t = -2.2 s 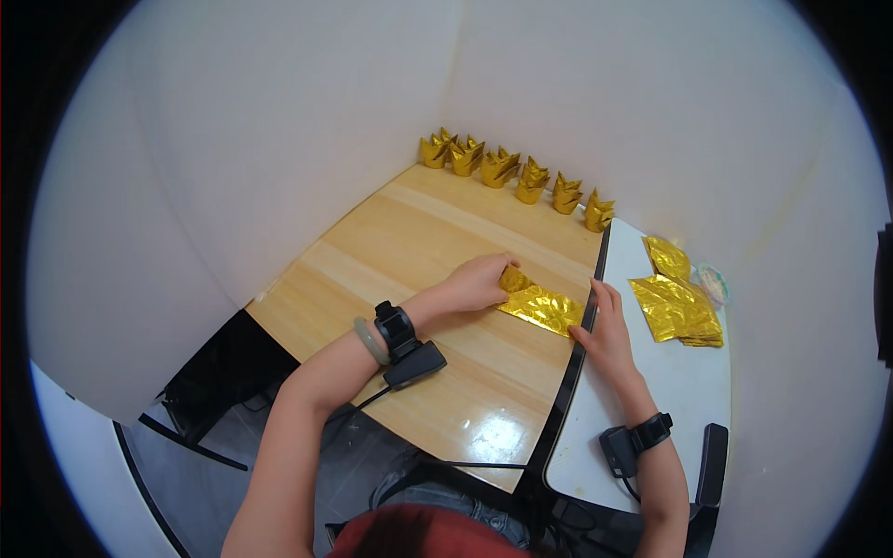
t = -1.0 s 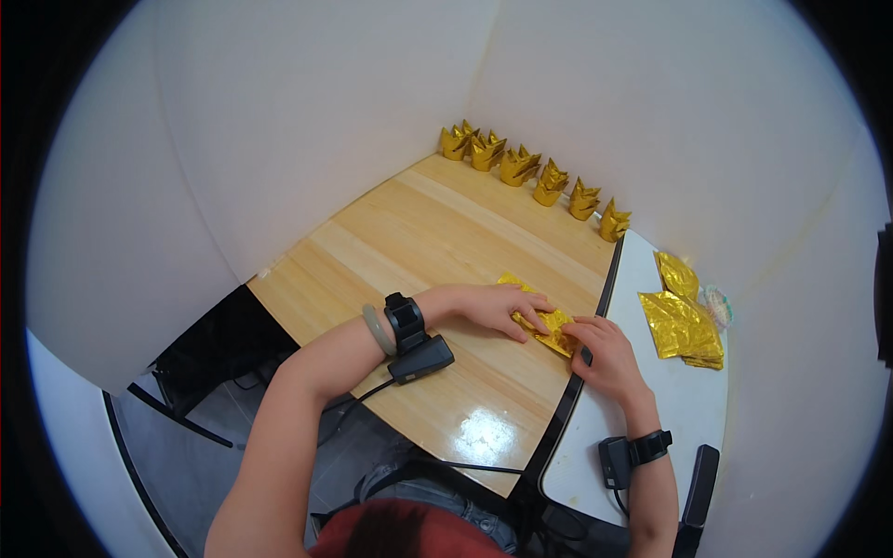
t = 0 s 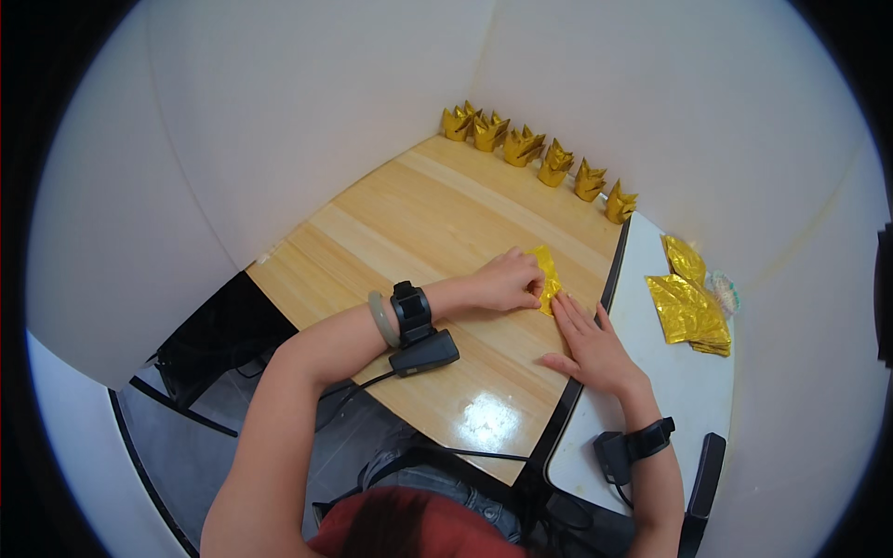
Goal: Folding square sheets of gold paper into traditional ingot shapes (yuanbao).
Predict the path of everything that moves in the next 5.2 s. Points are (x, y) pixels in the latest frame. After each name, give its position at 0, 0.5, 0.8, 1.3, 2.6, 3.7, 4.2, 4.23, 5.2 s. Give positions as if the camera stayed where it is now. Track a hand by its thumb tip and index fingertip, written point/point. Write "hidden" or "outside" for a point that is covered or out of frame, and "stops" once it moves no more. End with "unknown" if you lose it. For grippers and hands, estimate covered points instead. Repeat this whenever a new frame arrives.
gold foil paper piece: (548, 282) (547, 280) (549, 315) (542, 319) (545, 324) (571, 309) (554, 317) stops
left hand: (534, 306)/(532, 295) (528, 302)/(537, 304) (524, 305)/(530, 300) (512, 315)/(531, 303) unknown
right hand: (542, 360)/(559, 301) (555, 354)/(561, 304) (515, 378)/(515, 329) (595, 343)/(584, 313) (589, 323)/(594, 315) (591, 319)/(594, 309) (595, 326)/(582, 306) (595, 324)/(584, 301) (572, 347)/(602, 303)

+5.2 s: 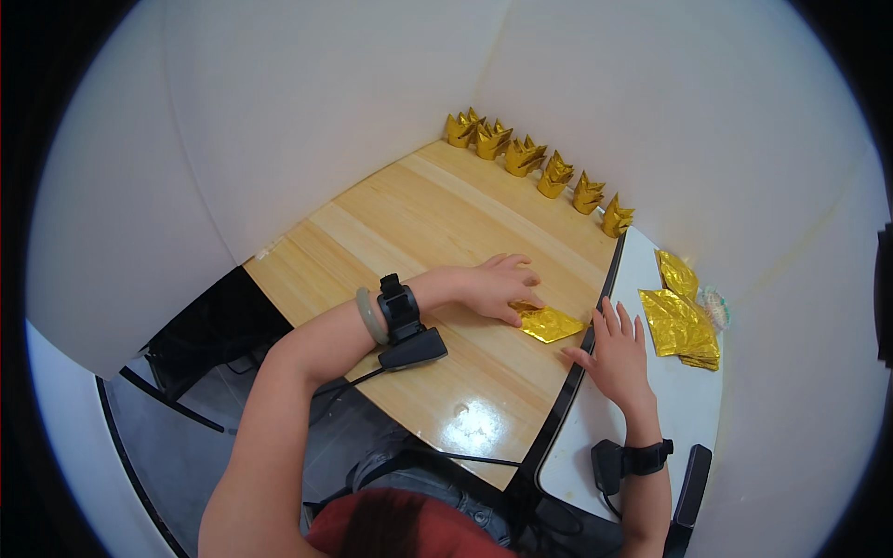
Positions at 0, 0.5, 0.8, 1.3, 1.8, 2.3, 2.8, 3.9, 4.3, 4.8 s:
left hand: (516, 327)/(540, 307) (509, 342)/(524, 318) (511, 346)/(517, 319) (517, 319)/(515, 312) (528, 305)/(524, 297) (539, 314)/(534, 310) (537, 313)/(531, 309) (539, 322)/(538, 307) (549, 315)/(550, 304) (553, 310)/(552, 304)
right hand: (566, 355)/(596, 313) (547, 356)/(549, 335) (551, 353)/(555, 335) (560, 340)/(565, 334) (562, 322)/(563, 317) (553, 330)/(552, 318) (556, 326)/(550, 315) (551, 338)/(564, 328) (569, 320)/(570, 320) (573, 318)/(574, 316)

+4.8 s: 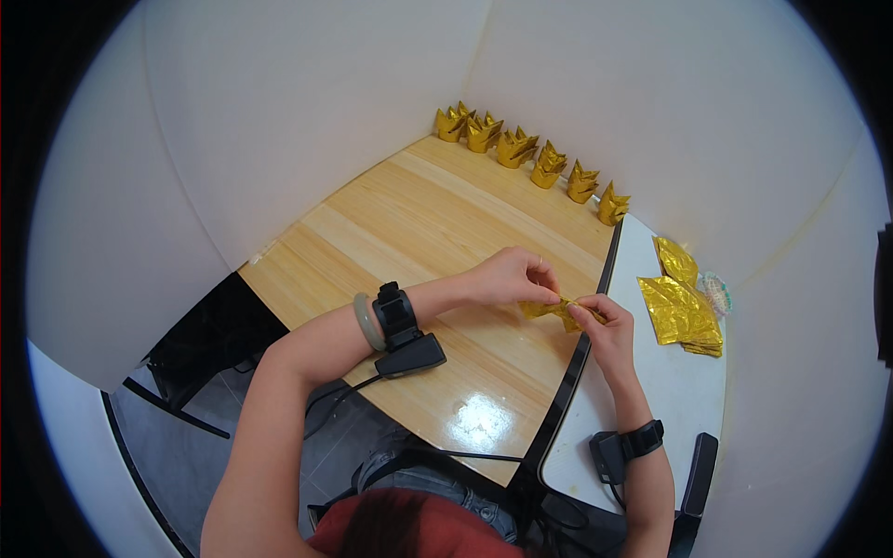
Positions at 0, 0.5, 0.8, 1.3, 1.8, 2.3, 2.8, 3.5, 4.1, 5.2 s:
gold foil paper piece: (557, 308) (535, 310) (525, 310) (527, 312) (543, 316) (542, 326) (527, 316) (524, 315) (527, 316) (519, 313)
left hand: (551, 302)/(549, 296) (521, 297)/(514, 291) (524, 299)/(526, 294) (524, 311)/(529, 302) (522, 312)/(530, 306) (520, 319)/(530, 320) (533, 303)/(536, 299) (524, 306)/(523, 302) (517, 303)/(516, 298) (513, 303)/(524, 301)
right hand: (571, 309)/(572, 307) (562, 321)/(564, 290) (522, 359)/(533, 305) (520, 379)/(541, 306) (562, 356)/(572, 309) (566, 334)/(566, 315) (545, 342)/(541, 319) (541, 361)/(543, 322) (560, 340)/(563, 315) (543, 327)/(543, 317)

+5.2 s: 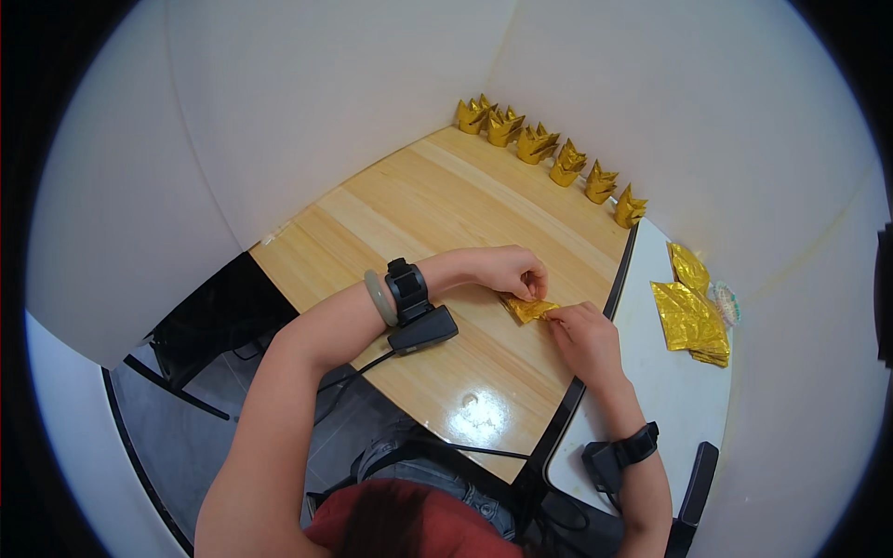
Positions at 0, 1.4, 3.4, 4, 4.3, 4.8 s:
gold foil paper piece: (533, 310) (562, 292) (554, 322) (553, 323) (551, 323) (541, 319)
left hand: (527, 299)/(539, 298) (548, 288)/(553, 282) (532, 317)/(549, 311) (531, 318)/(548, 313) (532, 320)/(549, 313) (537, 312)/(541, 303)
right hand: (556, 325)/(557, 315) (572, 310)/(570, 295) (567, 326)/(591, 296) (567, 329)/(593, 293) (567, 322)/(593, 285) (557, 325)/(556, 306)

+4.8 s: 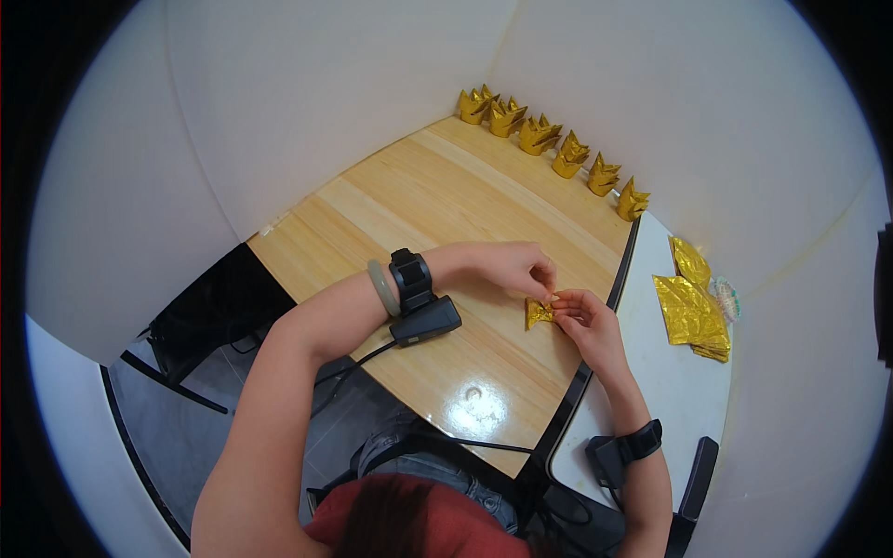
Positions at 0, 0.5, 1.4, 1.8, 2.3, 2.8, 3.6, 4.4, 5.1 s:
gold foil paper piece: (543, 311) (544, 311) (541, 308) (543, 309) (542, 309) (545, 311) (575, 284) (572, 288) (581, 289)
left hand: (539, 304)/(543, 295) (539, 302)/(538, 294) (527, 306)/(537, 296) (527, 307)/(537, 296) (527, 304)/(537, 296) (540, 306)/(544, 299) (564, 288)/(559, 287) (564, 283)/(566, 275) (574, 274)/(578, 279)
right hand: (559, 317)/(558, 298) (564, 324)/(566, 312) (563, 316)/(566, 298) (570, 319)/(567, 312) (560, 319)/(561, 308) (561, 316)/(572, 302) (588, 289)/(579, 295) (579, 296)/(574, 302) (595, 288)/(579, 275)

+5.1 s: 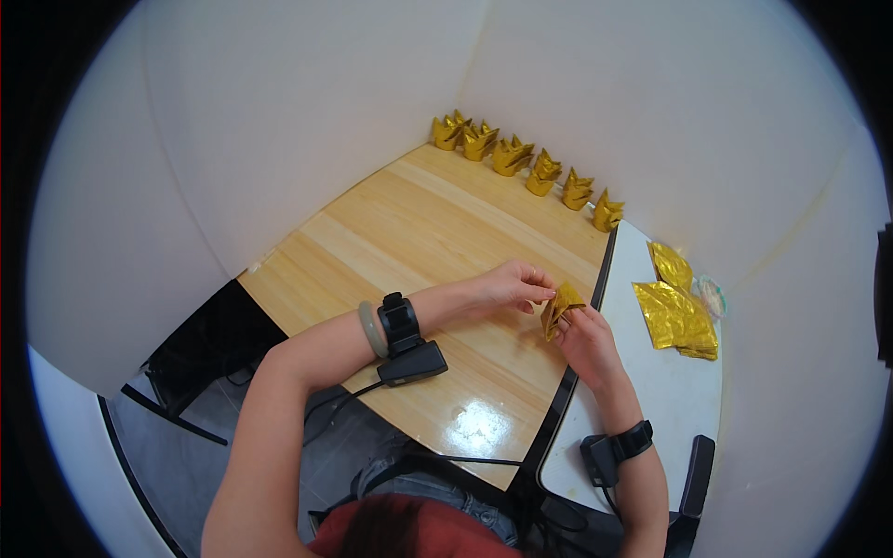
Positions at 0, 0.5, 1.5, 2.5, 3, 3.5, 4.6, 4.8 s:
gold foil paper piece: (561, 306) (567, 307) (565, 308) (540, 332) (538, 333) (541, 319) (545, 163) (545, 164)
left hand: (553, 291)/(558, 296) (557, 295)/(562, 301) (549, 300)/(554, 299) (520, 338)/(534, 327) (519, 335)/(527, 329) (522, 315)/(526, 310) (528, 158)/(531, 161) (526, 161)/(530, 164)
right hand: (575, 303)/(559, 292) (580, 304)/(562, 300) (585, 299)/(568, 301) (577, 335)/(562, 326) (575, 338)/(560, 332) (589, 328)/(573, 314) (567, 338)/(557, 324) (566, 338)/(557, 323)

